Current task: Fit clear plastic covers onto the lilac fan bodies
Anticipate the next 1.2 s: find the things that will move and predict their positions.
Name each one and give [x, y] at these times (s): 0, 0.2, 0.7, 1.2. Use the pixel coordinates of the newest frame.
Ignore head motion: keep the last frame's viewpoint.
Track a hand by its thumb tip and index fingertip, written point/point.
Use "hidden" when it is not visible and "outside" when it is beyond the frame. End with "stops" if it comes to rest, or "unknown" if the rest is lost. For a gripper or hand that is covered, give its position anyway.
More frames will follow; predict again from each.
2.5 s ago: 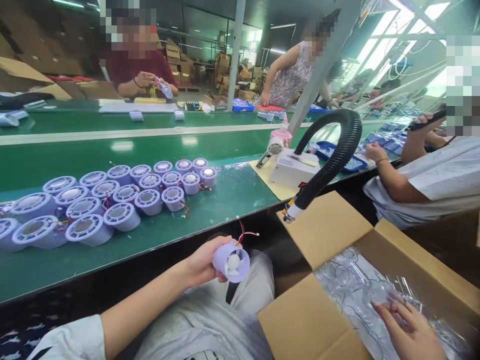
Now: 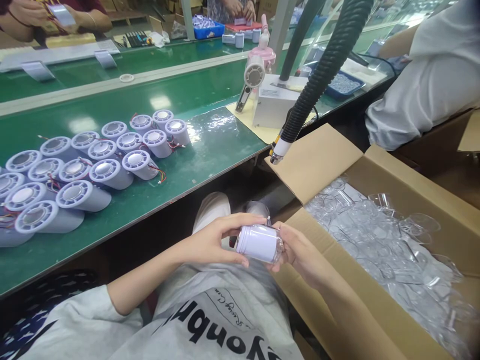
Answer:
left hand: [250, 271]/[268, 221] [248, 271]/[267, 222] [251, 258]/[260, 218] [246, 265]/[258, 216]
right hand: [277, 225]/[269, 242] [273, 219]/[260, 244] [273, 246]/[264, 229] [261, 262]/[255, 226]

